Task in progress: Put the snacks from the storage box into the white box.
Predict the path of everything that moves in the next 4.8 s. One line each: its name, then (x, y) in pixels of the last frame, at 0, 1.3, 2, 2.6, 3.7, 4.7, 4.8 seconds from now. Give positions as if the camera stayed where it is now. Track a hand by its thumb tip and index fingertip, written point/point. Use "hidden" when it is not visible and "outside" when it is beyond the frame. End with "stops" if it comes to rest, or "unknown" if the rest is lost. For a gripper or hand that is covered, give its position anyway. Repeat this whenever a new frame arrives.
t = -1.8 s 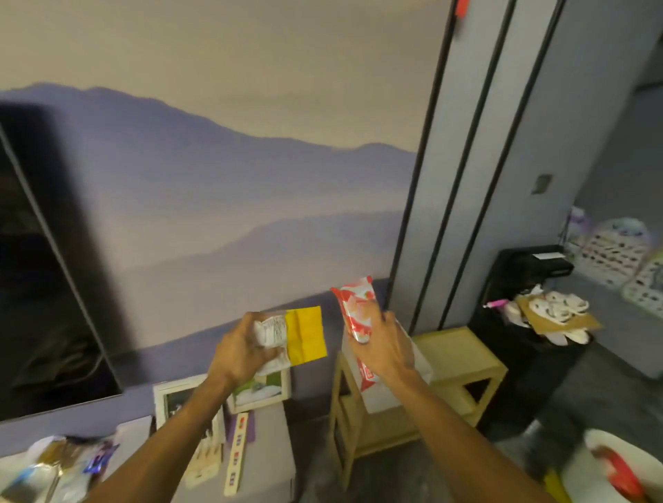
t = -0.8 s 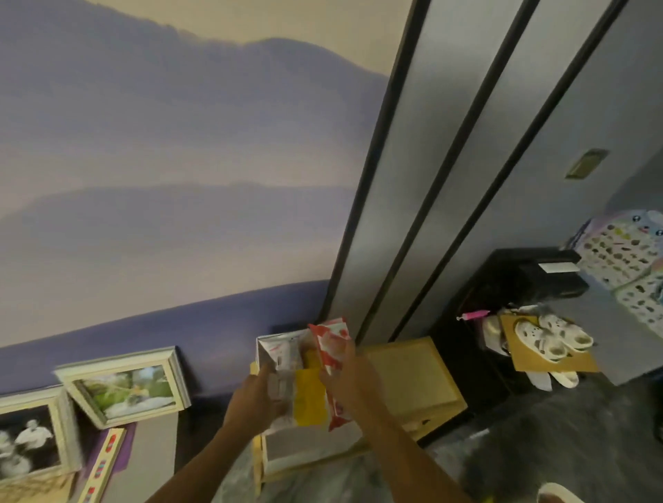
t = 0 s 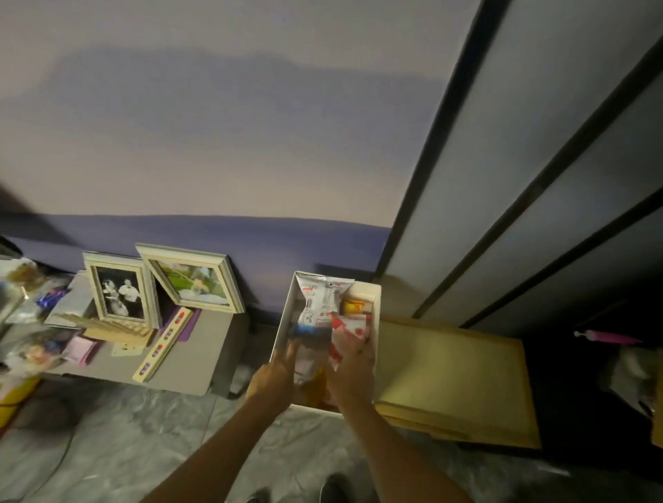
red and white snack packet: (347, 347) hidden hidden hidden hidden (337, 365) (337, 365)
left hand: (309, 376)/(296, 335) outside outside outside outside outside outside
right hand: (318, 343)/(346, 325) outside outside outside outside outside outside

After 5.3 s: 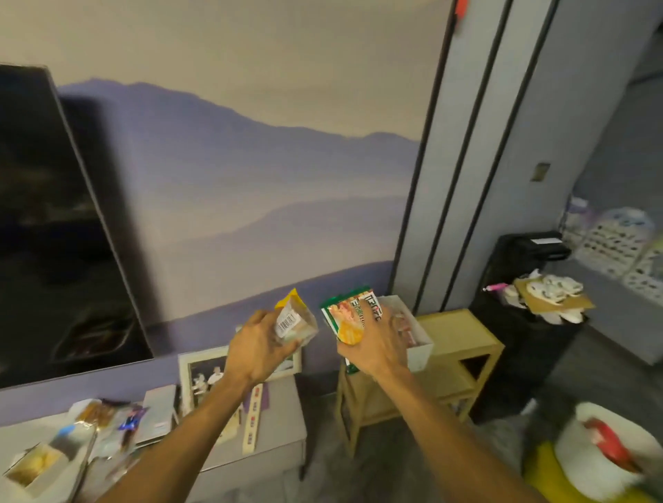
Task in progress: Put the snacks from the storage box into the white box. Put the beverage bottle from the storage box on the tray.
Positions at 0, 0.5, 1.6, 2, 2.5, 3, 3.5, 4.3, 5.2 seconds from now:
clear snack packet with yellow top and barcode: (294, 320) (399, 293) (372, 310) (370, 318) (367, 309) stops
green-edged orange snack packet: (352, 316) (435, 298) (391, 301) (394, 306) stops
left hand: (303, 340)/(286, 317) (405, 307)/(390, 289) (386, 319)/(374, 306) (387, 336)/(376, 315) (363, 253)/(334, 246) (302, 264)/(262, 268) (213, 412)/(144, 466) outside outside
right hand: (335, 340)/(364, 299) (420, 311)/(446, 287) (384, 302)/(392, 301) (383, 305)/(392, 305) (385, 253)/(399, 241) (325, 251)/(324, 233) (241, 364)/(218, 327) outside outside

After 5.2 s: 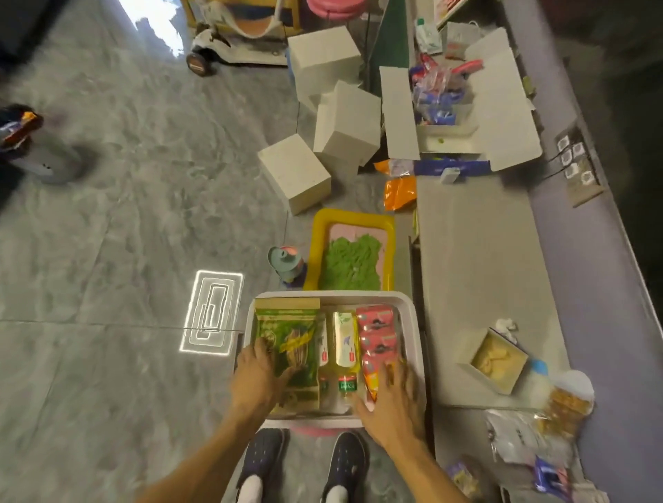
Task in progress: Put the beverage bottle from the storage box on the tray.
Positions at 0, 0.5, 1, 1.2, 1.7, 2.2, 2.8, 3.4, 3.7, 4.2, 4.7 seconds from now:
green sunflower seed bag: (289, 351) (299, 350) (308, 322) (308, 277) hidden hidden hidden hidden hidden hidden hidden
small orange snack pack: (375, 382) (381, 380) (391, 362) (437, 325) hidden hidden hidden hidden hidden hidden hidden
left hand: (300, 365)/(265, 342) (308, 367)/(271, 317) (300, 334)/(301, 280) (305, 295)/(311, 224) unknown
right hand: (352, 391)/(382, 357) (363, 400)/(379, 365) (373, 372)/(397, 336) (399, 331)/(438, 294) unknown

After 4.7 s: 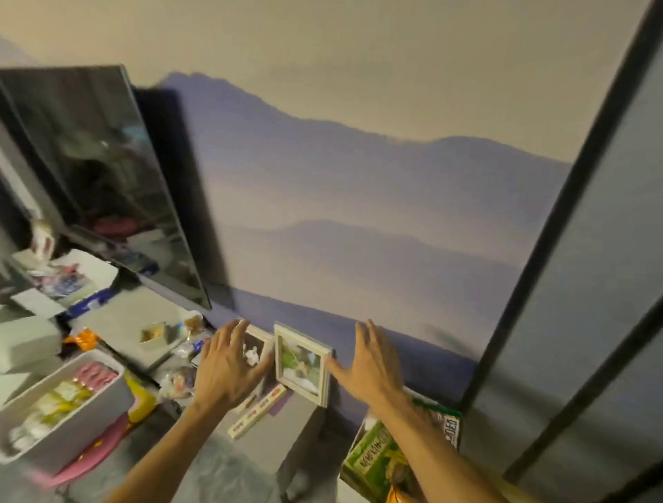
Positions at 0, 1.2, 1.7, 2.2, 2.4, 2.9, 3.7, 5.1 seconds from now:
yellow drink bottle with white cap: (54, 403) (54, 403) (54, 403) (54, 403) (47, 404) (35, 395) outside outside
yellow drink bottle with white cap: (71, 392) (71, 392) (71, 392) (71, 392) (75, 397) (63, 387) (22, 314) outside
left hand: (275, 347)/(248, 318) outside outside (50, 386)/(43, 411) (66, 397)/(56, 418) (54, 397)/(48, 412) outside outside/(306, 477)
right hand: (327, 350)/(361, 315) outside/(2, 337) (17, 357)/(45, 335) (58, 395)/(81, 384) (81, 410)/(91, 401) (62, 402)/(81, 394) (24, 315)/(33, 311) outside

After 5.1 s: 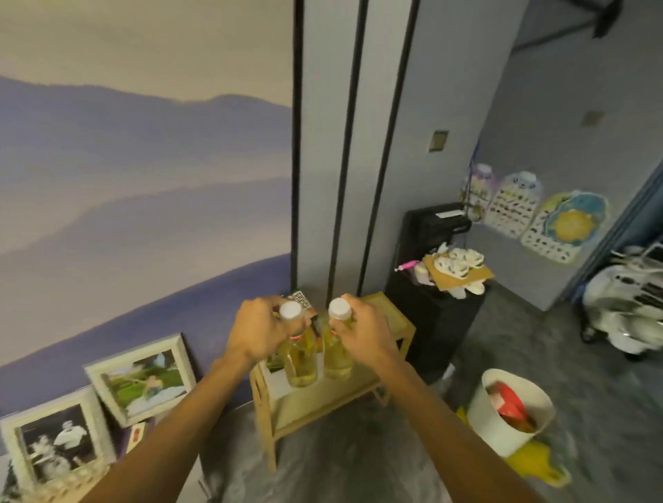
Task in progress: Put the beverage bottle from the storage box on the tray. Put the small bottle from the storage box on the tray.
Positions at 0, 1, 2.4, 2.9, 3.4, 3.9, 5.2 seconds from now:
yellow drink bottle with white cap: (298, 351) (327, 290) (320, 299) stops
yellow drink bottle with white cap: (338, 344) (344, 289) (334, 297) stops
left hand: (310, 322)/(296, 313) (331, 283)/(321, 280) (279, 241)/(243, 241) (172, 330)/(55, 392) unknown
right hand: (330, 321)/(336, 299) (343, 282)/(343, 281) (291, 232)/(291, 213) (182, 310)/(149, 271) outside outside outside

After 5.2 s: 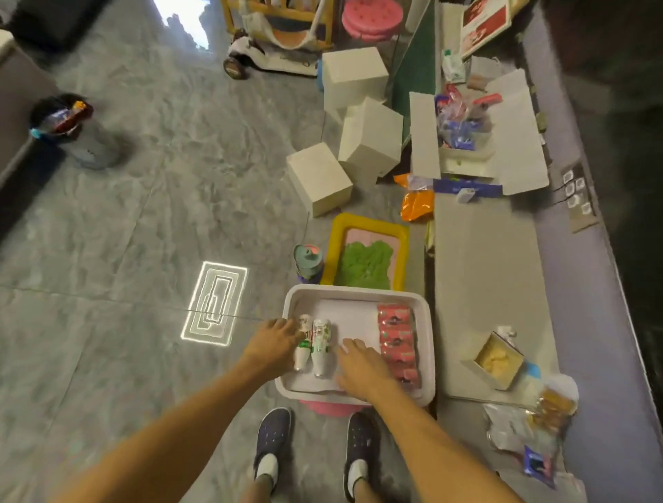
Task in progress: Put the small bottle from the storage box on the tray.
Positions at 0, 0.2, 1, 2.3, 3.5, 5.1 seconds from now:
small white bottle with foil top: (302, 342) (304, 342) (321, 324) hidden hidden outside
small white bottle with foil top: (320, 345) (322, 343) (349, 330) hidden hidden hidden
left hand: (293, 370)/(298, 341) (289, 360)/(303, 348) (325, 336)/(320, 313) unknown
right hand: (345, 370)/(340, 347) (345, 364)/(321, 349) (350, 342)/(352, 321) unknown

